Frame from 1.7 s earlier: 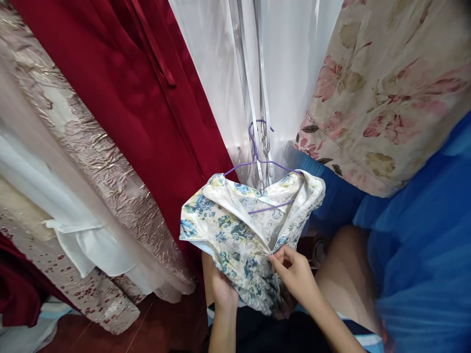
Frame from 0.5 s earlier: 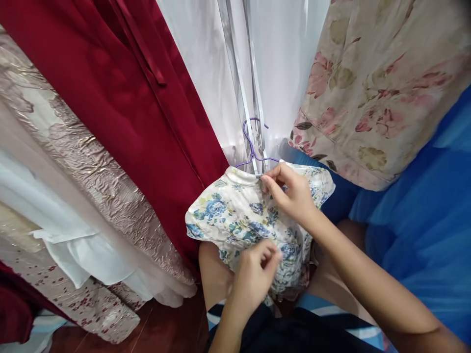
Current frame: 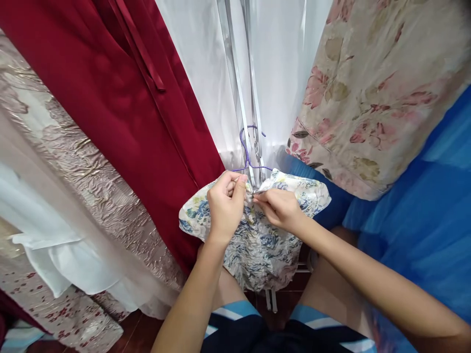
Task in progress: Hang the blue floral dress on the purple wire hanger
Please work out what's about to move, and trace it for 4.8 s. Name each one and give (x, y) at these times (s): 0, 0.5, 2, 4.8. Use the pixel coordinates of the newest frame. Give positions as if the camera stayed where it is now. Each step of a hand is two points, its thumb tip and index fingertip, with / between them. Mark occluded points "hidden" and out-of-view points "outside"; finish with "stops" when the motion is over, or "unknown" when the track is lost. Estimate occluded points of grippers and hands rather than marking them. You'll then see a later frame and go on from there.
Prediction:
blue floral dress: (256, 227) (252, 229) (275, 244) hidden
left hand: (247, 178)/(247, 184) (170, 192)/(172, 207) (236, 250)/(237, 251) unknown
right hand: (258, 201)/(261, 207) (264, 244)/(267, 249) (274, 177)/(276, 183) unknown

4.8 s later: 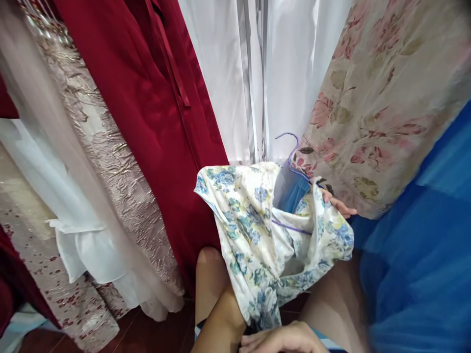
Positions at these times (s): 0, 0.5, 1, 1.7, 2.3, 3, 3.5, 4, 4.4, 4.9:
blue floral dress: hidden hidden (268, 249) (262, 239) (269, 251) (274, 236) (269, 238) (268, 231) (283, 243) (304, 235)

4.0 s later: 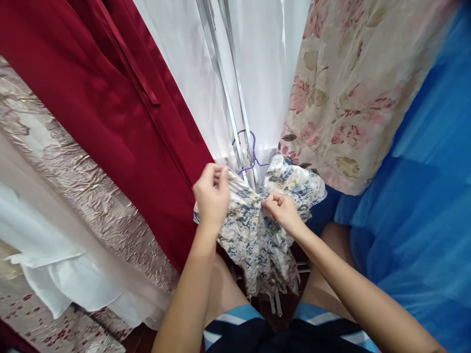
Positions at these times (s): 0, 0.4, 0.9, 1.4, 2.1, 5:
blue floral dress: (261, 224) (279, 232) (297, 221) (305, 269) (272, 267) hidden
left hand: (227, 171)/(229, 173) (212, 211)/(213, 212) (268, 224)/(269, 228) (279, 236)/(295, 244) (211, 244)/(212, 246) unknown
right hand: (263, 201)/(271, 208) (273, 226)/(279, 231) (275, 254)/(267, 224) (288, 263)/(292, 264) (297, 238)/(298, 238) (273, 288)/(260, 279)

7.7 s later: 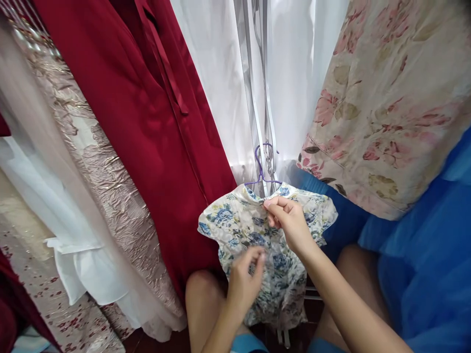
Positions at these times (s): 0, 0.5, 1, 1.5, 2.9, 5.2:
blue floral dress: (266, 247) (265, 243) (282, 250) (299, 276) (283, 238) (271, 285)
purple wire hanger: (262, 181) (262, 181) (262, 181) (262, 181) (262, 181) (282, 192)
left hand: (260, 258)/(264, 254) (244, 192)/(244, 197) unknown
right hand: (265, 202)/(266, 212) (261, 215)/(270, 226) (267, 253)/(278, 263) (278, 289)/(275, 268) (302, 196)/(299, 198) unknown

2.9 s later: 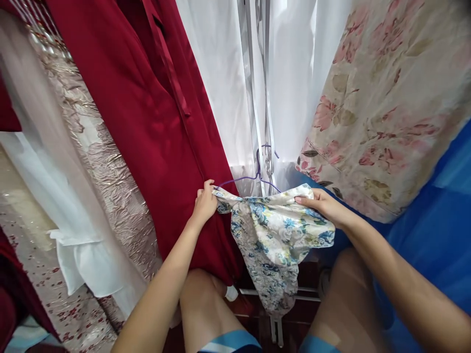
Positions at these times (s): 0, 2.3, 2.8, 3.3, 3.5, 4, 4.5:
blue floral dress: (276, 240) (261, 284) (273, 266) (267, 255) (261, 255) (259, 247) (279, 243)
purple wire hanger: (258, 181) (276, 195) (266, 186) (269, 190) (268, 193) (271, 190) (271, 190)
left hand: (212, 195)/(216, 184) (323, 175)/(324, 195) (298, 156)/(302, 169) (243, 260)/(262, 252) (242, 281)/(257, 265) (237, 269)/(226, 264) (272, 292)/(274, 299)

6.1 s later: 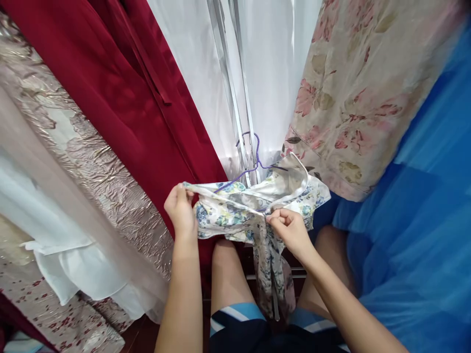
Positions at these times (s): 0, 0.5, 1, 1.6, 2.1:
blue floral dress: (265, 218) (288, 226) (294, 229) (303, 283) (302, 274)
left hand: (182, 183)/(186, 193) (235, 231)/(238, 233) (265, 232)/(272, 237) (272, 284)/(281, 282) (235, 271)/(244, 274)
right hand: (266, 217)/(274, 226) (287, 224)/(293, 236) (283, 245)/(284, 236) (299, 250)/(293, 243) (314, 231)/(307, 229)

